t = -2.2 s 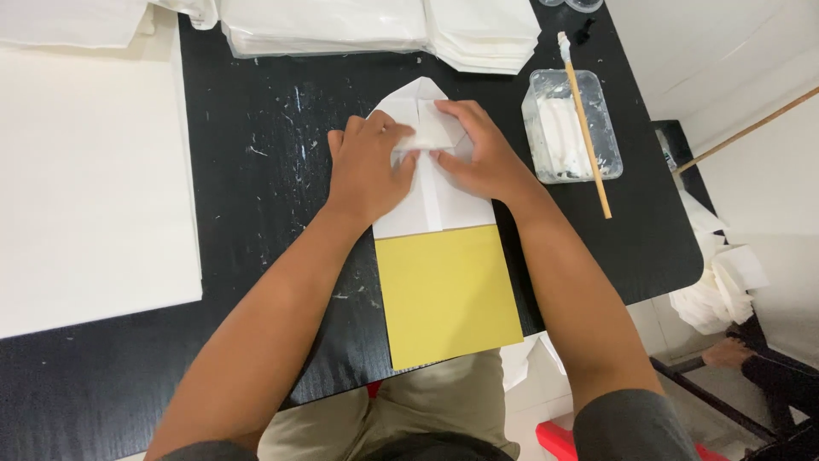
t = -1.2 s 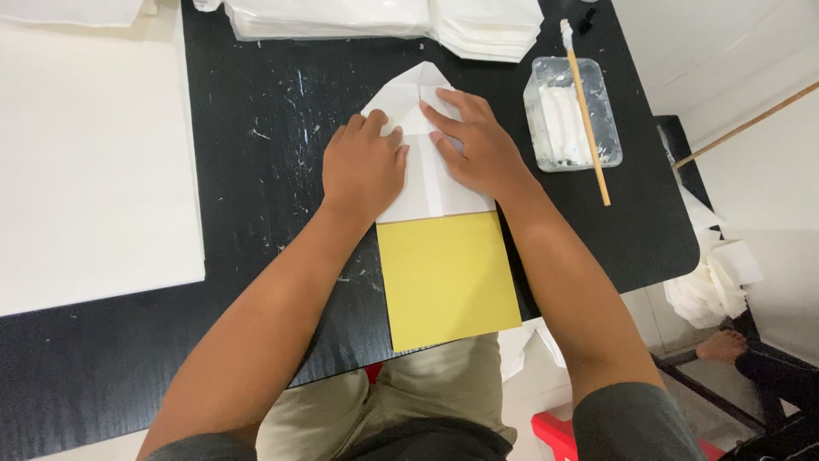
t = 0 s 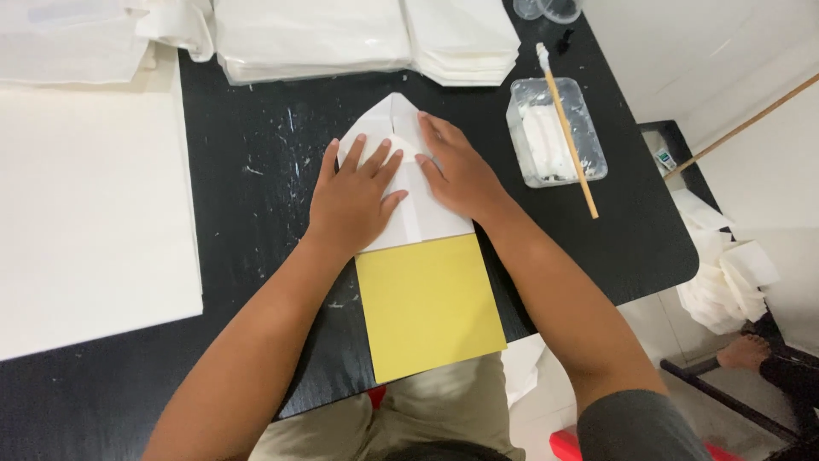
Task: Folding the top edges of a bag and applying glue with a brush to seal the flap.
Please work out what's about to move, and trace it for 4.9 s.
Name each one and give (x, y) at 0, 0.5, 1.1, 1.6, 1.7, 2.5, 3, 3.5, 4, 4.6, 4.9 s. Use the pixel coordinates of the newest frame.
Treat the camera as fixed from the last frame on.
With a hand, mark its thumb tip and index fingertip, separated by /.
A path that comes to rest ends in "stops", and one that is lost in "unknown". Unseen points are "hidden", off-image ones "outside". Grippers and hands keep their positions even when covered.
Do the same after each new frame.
wooden-handled glue brush: (568, 131) (568, 131) (568, 131) (568, 131) (568, 131) (555, 104) (607, 105) (630, 86) (664, 79) (655, 81) (653, 85)
left hand: (406, 191)/(398, 156) (386, 198)/(380, 172) (387, 191)/(385, 166) (399, 190)/(387, 160) (399, 191)/(388, 161) (413, 189)/(408, 144) (406, 184)/(388, 153) (388, 176)/(374, 166) (388, 182)/(370, 183) (373, 174)/(351, 138) (374, 172)/(353, 142)
right hand: (419, 154)/(419, 118) (408, 171)/(405, 136) (400, 177)/(393, 141) (397, 180)/(391, 141) (403, 176)/(399, 139) (542, 103)/(536, 119) (612, 109)/(607, 72) (625, 82)/(639, 73) (651, 86)/(640, 84) (624, 91)/(627, 77) (629, 92)/(627, 86)

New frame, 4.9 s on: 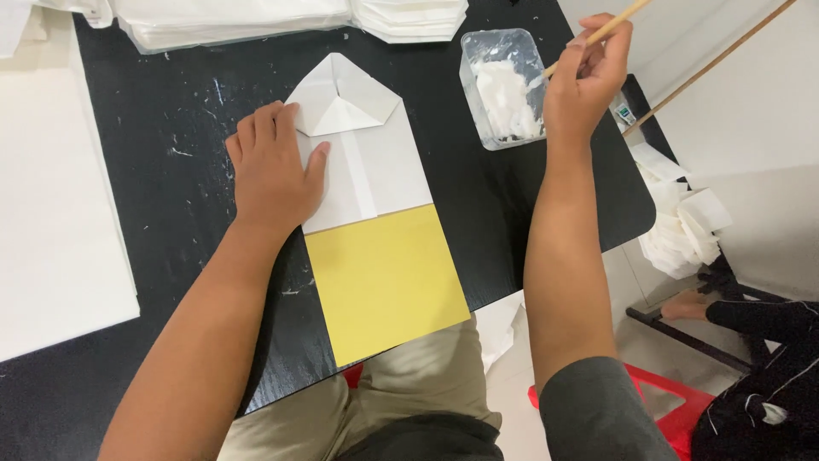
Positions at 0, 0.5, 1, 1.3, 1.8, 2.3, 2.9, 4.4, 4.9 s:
white and yellow paper bag: (370, 213) (369, 212) (370, 211) (369, 212) (375, 220) (375, 221) (405, 268) stops
wooden-handled glue brush: (607, 28) (600, 35) (617, 39) (656, 38) (594, 31) (588, 31) (581, 34) (485, 68) (463, 86)
left hand: (322, 145)/(295, 113) (322, 147)/(296, 114) (323, 149)/(296, 114) (325, 151)/(297, 114) (331, 154)/(306, 120) (330, 153)/(306, 121) (366, 192)/(345, 164) (427, 215)/(384, 146) (428, 215)/(384, 151)
right hand: (583, 38)/(580, 31) (583, 43)/(580, 36) (595, 49)/(592, 41) (605, 49)/(609, 33) (555, 44)/(553, 34) (554, 43)/(551, 33) (554, 43)/(551, 36) (410, 94)/(430, 77) (382, 114)/(399, 104)

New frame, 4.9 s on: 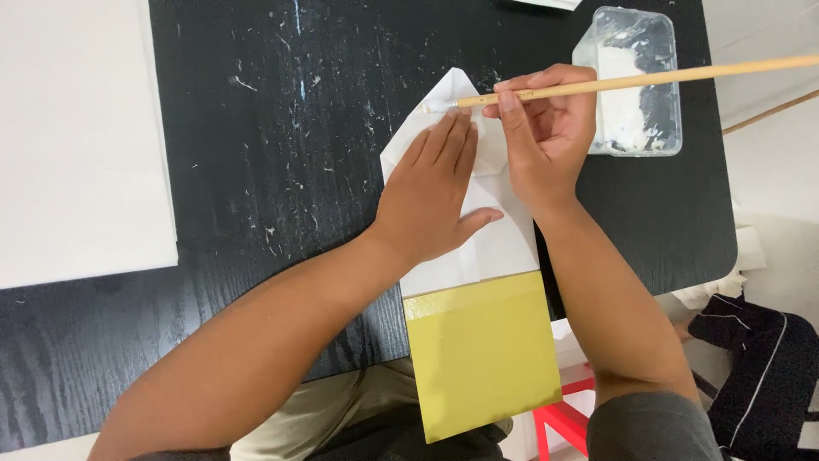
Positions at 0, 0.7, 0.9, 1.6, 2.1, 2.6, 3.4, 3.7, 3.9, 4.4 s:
wooden-handled glue brush: (627, 82) (630, 86) (642, 87) (648, 86) (628, 90) (646, 99) (633, 111) (612, 111) (628, 109) (634, 113)
right hand: (505, 92)/(531, 84) (508, 95)/(534, 87) (511, 91)/(536, 86) (515, 93)/(539, 83) (509, 93)/(531, 80) (534, 82)/(553, 77) (543, 86)/(551, 78) (515, 103)/(521, 94) (532, 87)/(536, 81) (531, 94)/(538, 82)

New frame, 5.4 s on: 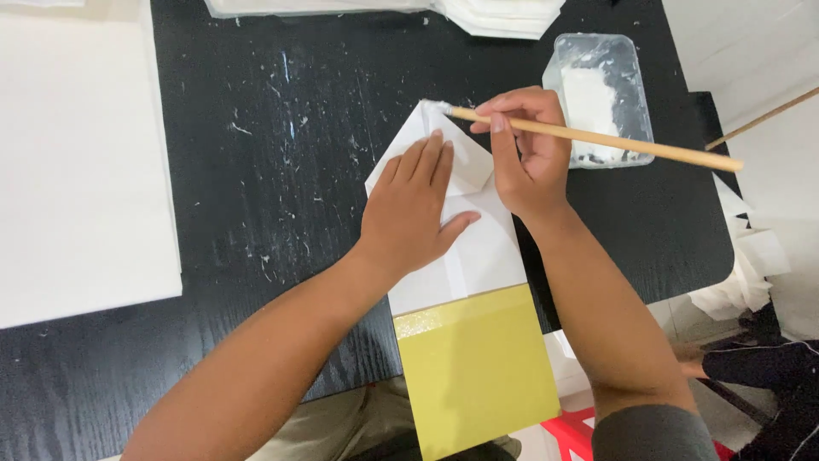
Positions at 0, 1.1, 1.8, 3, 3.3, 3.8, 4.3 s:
wooden-handled glue brush: (584, 136) (583, 129) (596, 126) (578, 117) (637, 112) (612, 108) (721, 102)
right hand: (495, 115)/(497, 106) (501, 114)/(503, 101) (510, 111)/(514, 100) (495, 107)/(501, 98) (535, 112)/(541, 105) (515, 113)/(519, 103) (710, 73)/(684, 54)

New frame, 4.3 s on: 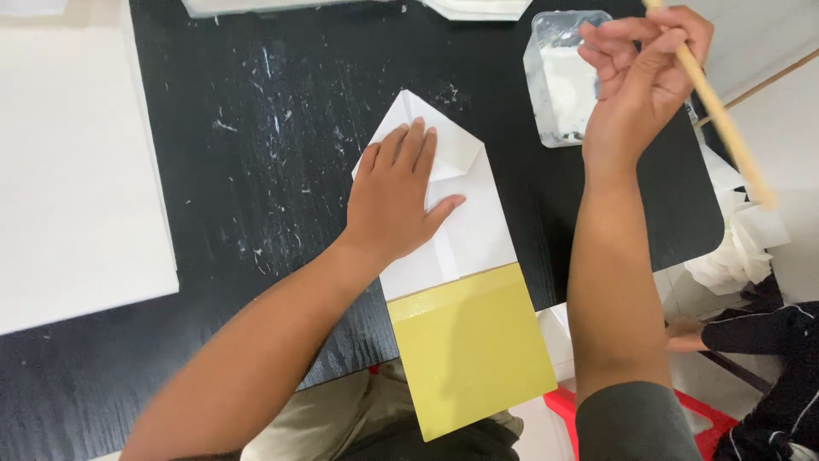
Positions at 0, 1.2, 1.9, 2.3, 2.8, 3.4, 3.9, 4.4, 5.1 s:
white and yellow paper bag: (449, 268) (450, 270) (447, 269) (444, 268) (422, 234) (407, 259) (413, 258) (418, 252) (419, 251)
wooden-handled glue brush: (691, 67) (606, 53) (587, 58) (589, 106) stops
left hand: (462, 195)/(432, 131) (461, 196)/(435, 133) (409, 168)/(364, 104) (410, 170)/(367, 112) (379, 139)/(304, 45) (361, 128)/(350, 78) (365, 128)/(356, 75) (365, 133)/(379, 116) (380, 137)/(376, 109)
right hand: (676, 37)/(652, 20) (595, 69)/(616, 42) (571, 60)/(576, 48) (449, 131)/(465, 132) (378, 111)/(426, 102) (349, 163)/(381, 138) (362, 148)/(394, 129) (372, 133)/(406, 120) (388, 124)/(407, 116)

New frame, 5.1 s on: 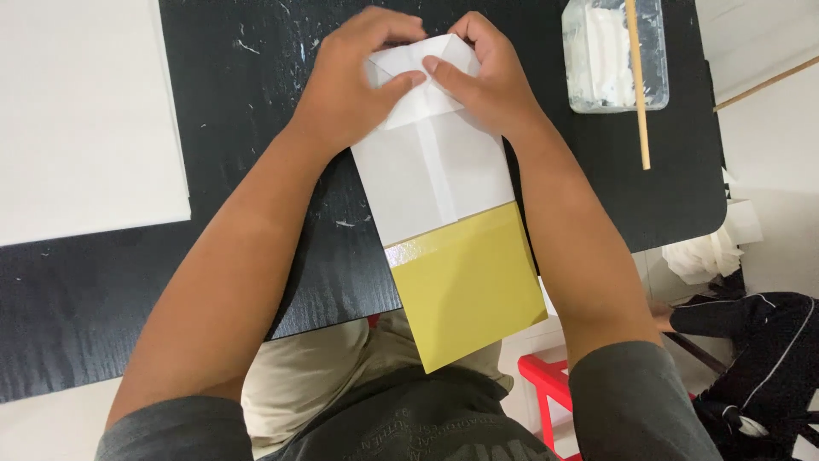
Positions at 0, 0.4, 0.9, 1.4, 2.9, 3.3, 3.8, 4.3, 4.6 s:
left hand: (421, 72)/(423, 38) (423, 87)/(416, 32) (400, 49)/(410, 14) (418, 83)/(414, 20) (371, 36)/(405, 9) (410, 78)/(407, 11) (409, 81)/(407, 11) (392, 51)/outside (402, 58)/(393, 1)
right hand: (428, 61)/(447, 55) (428, 61)/(449, 56) (425, 61)/(457, 46) (435, 53)/(458, 45) (421, 67)/(457, 43) (460, 28)/(461, 46) (435, 67)/(454, 46) (453, 40)/(459, 39) (437, 46)/(461, 41)

